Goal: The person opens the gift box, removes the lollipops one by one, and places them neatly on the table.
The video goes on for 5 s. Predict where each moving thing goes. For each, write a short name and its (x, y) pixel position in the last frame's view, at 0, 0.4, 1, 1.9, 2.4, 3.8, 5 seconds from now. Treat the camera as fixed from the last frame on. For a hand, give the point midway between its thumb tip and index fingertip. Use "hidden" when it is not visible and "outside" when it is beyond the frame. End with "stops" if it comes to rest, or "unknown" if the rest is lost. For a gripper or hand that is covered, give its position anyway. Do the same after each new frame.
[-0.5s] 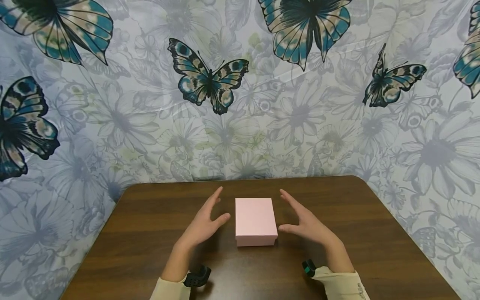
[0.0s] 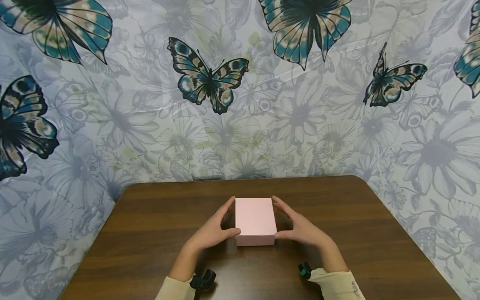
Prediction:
pink gift box lid: (256, 217) (256, 217) (256, 217) (255, 215) (256, 212) (257, 201) (251, 205)
left hand: (237, 214) (239, 219) (239, 221) (239, 220) (239, 218) (238, 211) (233, 197)
right hand: (274, 217) (271, 220) (272, 222) (272, 219) (273, 217) (277, 202) (272, 208)

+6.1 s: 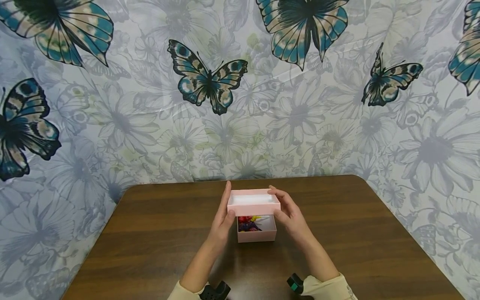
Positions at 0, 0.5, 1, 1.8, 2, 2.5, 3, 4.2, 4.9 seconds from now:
pink gift box lid: (253, 202) (246, 204) (229, 211) (204, 220) (201, 222) (197, 224) stops
left hand: (231, 197) (226, 201) (213, 210) (188, 224) (185, 227) (182, 229) (182, 230) (183, 231) (184, 212)
right hand: (270, 202) (263, 204) (247, 212) (219, 226) (215, 227) (209, 228) (207, 232) (208, 233) (212, 221)

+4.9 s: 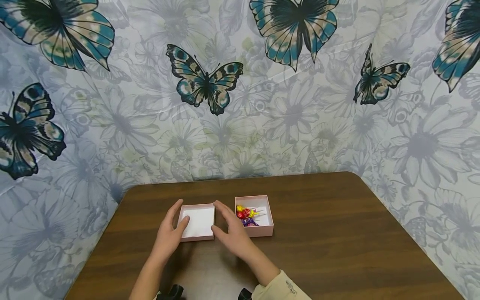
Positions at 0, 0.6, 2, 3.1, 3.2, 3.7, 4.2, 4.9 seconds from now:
left hand: (184, 209) (205, 193) (232, 198) (237, 206) stops
right hand: (211, 216) (248, 195) (278, 190) (259, 204) (258, 205) (252, 207) (251, 209) (247, 213)

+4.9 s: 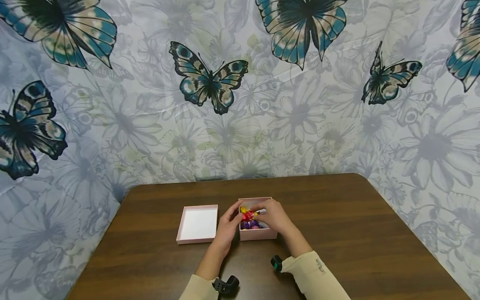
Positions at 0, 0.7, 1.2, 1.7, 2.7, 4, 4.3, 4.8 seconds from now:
yellow lollipop: (256, 214) (256, 214) (254, 210) (254, 201) (283, 191) (288, 202) stops
right hand: (251, 215) (251, 216) (252, 212) (253, 201) (284, 187) (289, 196) stops

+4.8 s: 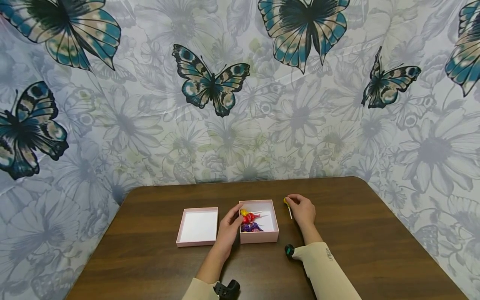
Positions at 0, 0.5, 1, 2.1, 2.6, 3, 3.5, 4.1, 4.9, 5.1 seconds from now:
right hand: (288, 198) (288, 199) (289, 200) (295, 197) (283, 192) (267, 200) (258, 211) (253, 227) (254, 232) (254, 232)

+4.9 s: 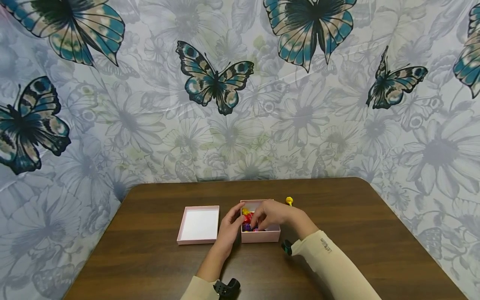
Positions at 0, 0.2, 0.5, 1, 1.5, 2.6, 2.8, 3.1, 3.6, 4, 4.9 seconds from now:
pink lollipop: (256, 229) (256, 229) (256, 229) (256, 230) (256, 229) (251, 221) (253, 216) (256, 210) (270, 198) (279, 194) (296, 194)
right hand: (255, 232) (255, 232) (254, 233) (254, 235) (254, 235) (249, 221) (250, 217) (254, 210) (267, 197) (277, 192) (295, 190)

